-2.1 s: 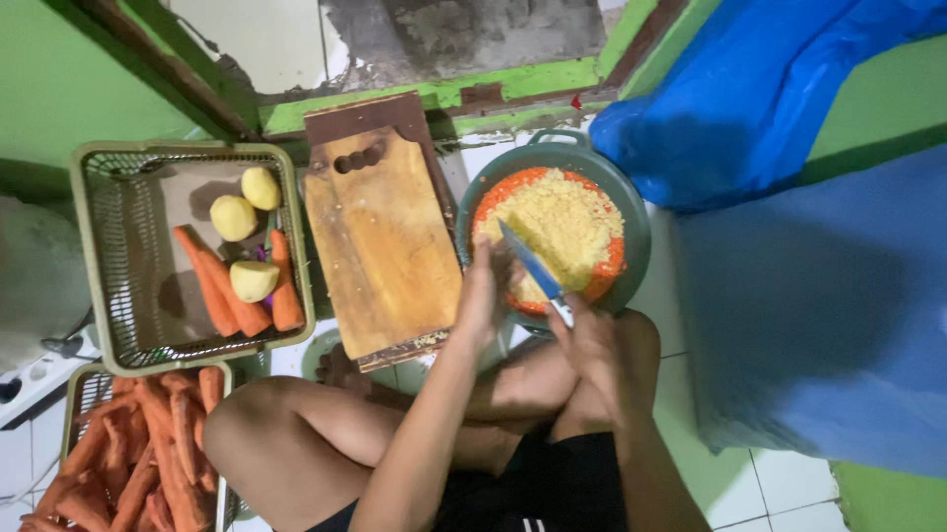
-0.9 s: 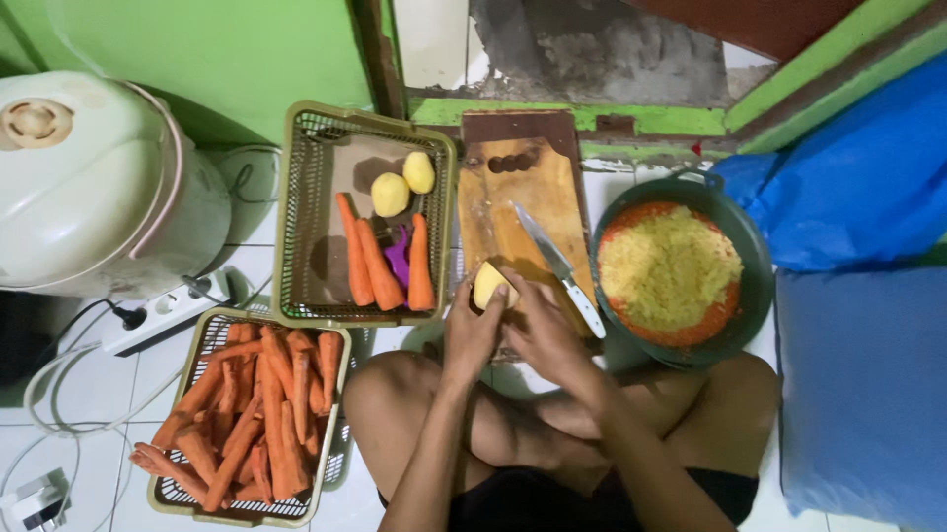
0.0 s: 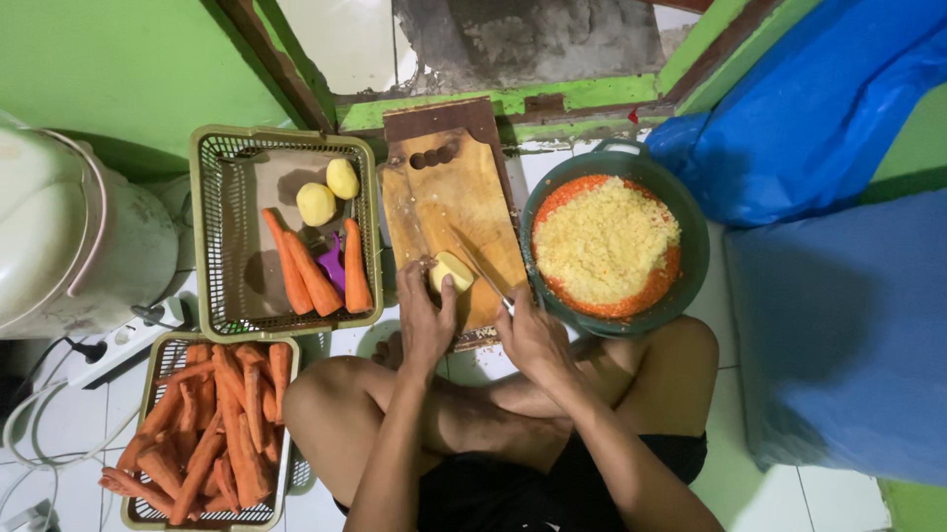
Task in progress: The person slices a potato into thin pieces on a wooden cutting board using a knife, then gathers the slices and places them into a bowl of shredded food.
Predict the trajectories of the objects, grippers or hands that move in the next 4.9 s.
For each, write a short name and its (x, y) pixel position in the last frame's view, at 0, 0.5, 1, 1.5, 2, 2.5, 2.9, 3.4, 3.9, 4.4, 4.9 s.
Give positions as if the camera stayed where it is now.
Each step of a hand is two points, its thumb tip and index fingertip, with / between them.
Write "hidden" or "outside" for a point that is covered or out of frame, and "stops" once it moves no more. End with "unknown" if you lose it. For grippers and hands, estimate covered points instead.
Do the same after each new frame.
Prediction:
kitchen knife with white handle: (488, 281) (480, 303) (479, 305) (480, 304) (459, 269) (481, 303) (465, 272) (478, 304) (479, 285) (474, 299) (480, 306)
right hand: (495, 311)/(506, 305) (492, 335)/(513, 343) (496, 338)/(521, 340) (499, 337)/(523, 339) (467, 293)/(486, 304) (493, 329)/(512, 337) (474, 300)/(494, 311) (486, 325)/(509, 333) (481, 307)/(502, 314) (486, 324)/(507, 331) (487, 323)/(508, 329)

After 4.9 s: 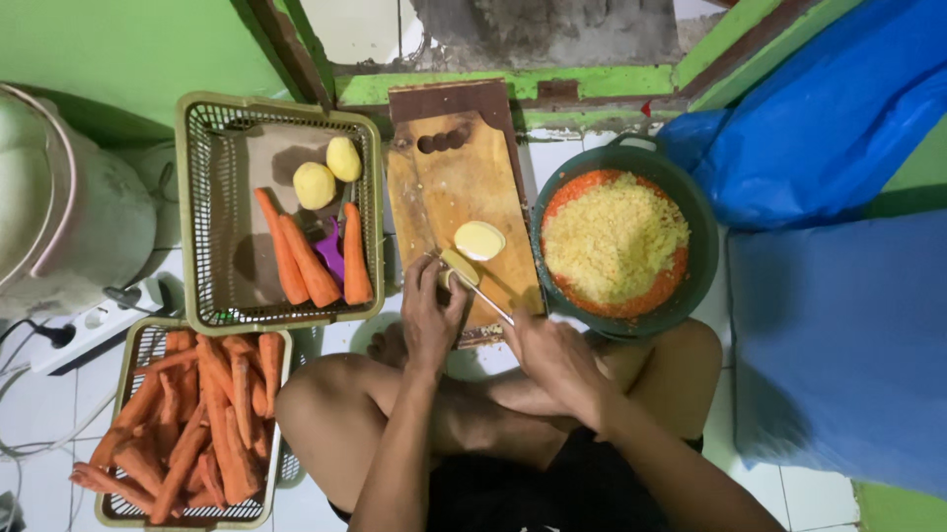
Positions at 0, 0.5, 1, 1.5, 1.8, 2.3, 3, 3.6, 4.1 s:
kitchen knife with white handle: (493, 306) (474, 275) (487, 306) (490, 293) (490, 308) (486, 284) (488, 279) (484, 307) (487, 304)
right hand: (500, 325)/(519, 331) (483, 301)/(500, 305) (497, 330)/(517, 337) (492, 313)/(514, 321) (498, 328)/(518, 335) (483, 306)/(504, 310) (489, 305)/(504, 310) (495, 330)/(515, 337) (489, 321)/(510, 327)

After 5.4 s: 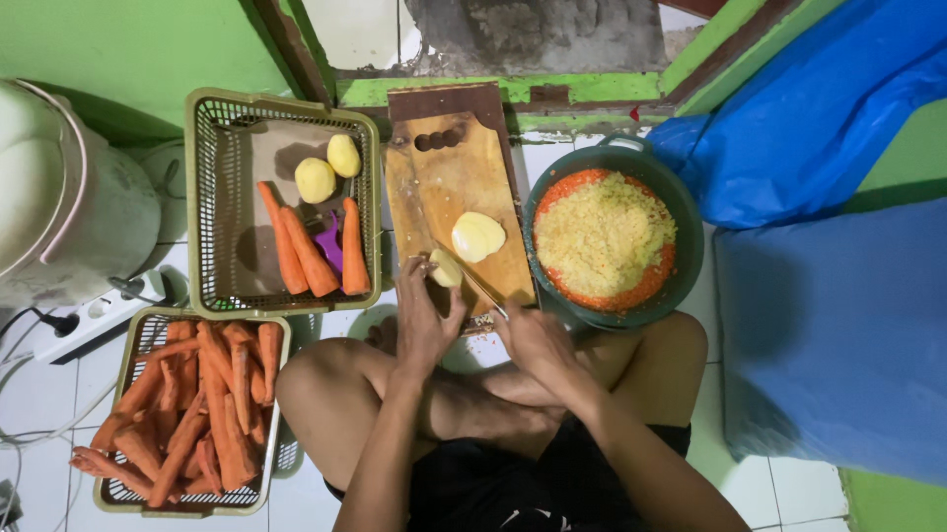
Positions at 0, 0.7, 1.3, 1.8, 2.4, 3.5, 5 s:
kitchen knife with white handle: (482, 293) (480, 308) (478, 298) (473, 290) (484, 312) (483, 297) (482, 290)
right hand: (487, 316)/(507, 320) (479, 321)/(492, 335) (488, 323)/(497, 336) (484, 318)/(493, 320) (497, 342)/(515, 343) (497, 326)/(505, 332) (494, 315)/(500, 324)

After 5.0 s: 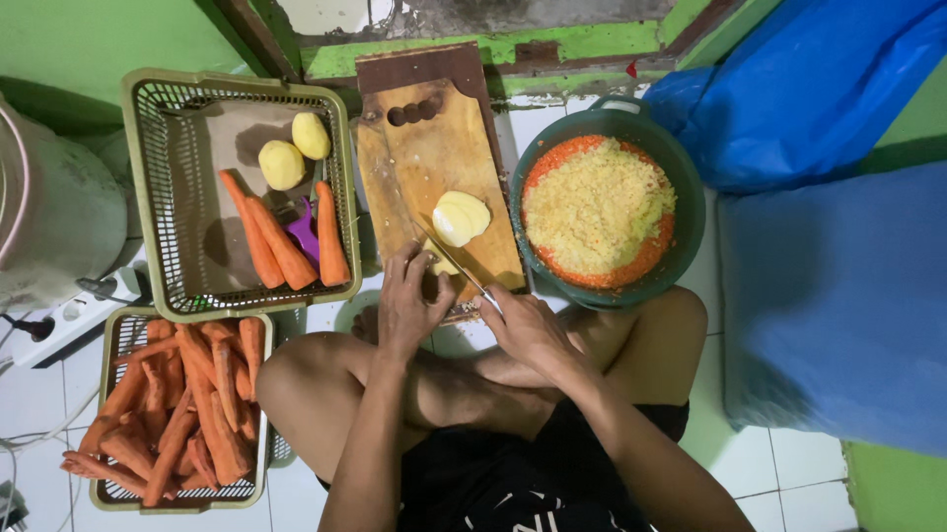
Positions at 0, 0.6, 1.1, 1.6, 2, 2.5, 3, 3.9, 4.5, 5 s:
kitchen knife with white handle: (468, 276) (480, 298) (479, 298) (470, 286) (473, 281) (471, 290) (473, 271) (462, 281) (473, 293) (457, 265)
right hand: (480, 302)/(488, 310) (495, 326)/(510, 325) (493, 330)/(513, 333) (476, 309)/(497, 318) (482, 303)/(501, 313) (483, 316)/(503, 326) (478, 294)/(499, 309) (466, 301)/(489, 313) (487, 318)/(506, 326) (465, 292)/(486, 303)

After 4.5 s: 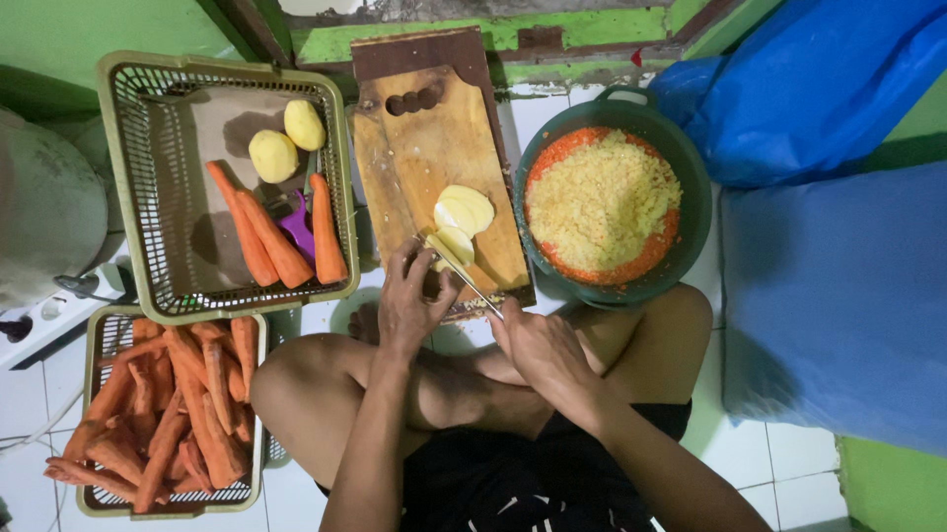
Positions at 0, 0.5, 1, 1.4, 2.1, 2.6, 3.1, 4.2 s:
kitchen knife with white handle: (476, 291) (459, 261) (476, 291) (458, 271) (475, 289) (458, 265) (477, 292) (474, 290)
right hand: (492, 317)/(510, 324) (468, 290)/(489, 300) (489, 320)/(509, 325) (465, 291)/(488, 301) (488, 318)/(508, 325) (467, 291)/(490, 299) (489, 318)/(508, 325) (479, 313)/(502, 321)

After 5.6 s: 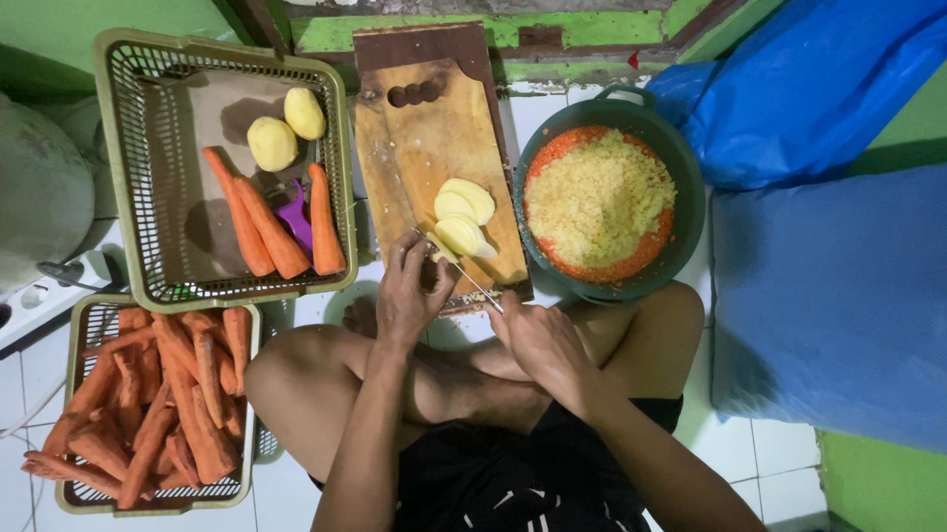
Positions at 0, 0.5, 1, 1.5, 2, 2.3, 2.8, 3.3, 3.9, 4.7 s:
kitchen knife with white handle: (476, 285) (463, 271) (479, 280) (474, 280) (466, 257) (485, 280) (465, 271) (464, 274) (470, 277) (461, 281)
right hand: (491, 310)/(510, 319) (471, 294)/(493, 302) (488, 299)/(507, 311) (484, 302)/(504, 312) (470, 281)/(491, 291) (493, 305)/(514, 313) (482, 291)/(499, 305) (475, 305)/(494, 314) (484, 303)/(504, 315) (470, 301)/(492, 313)

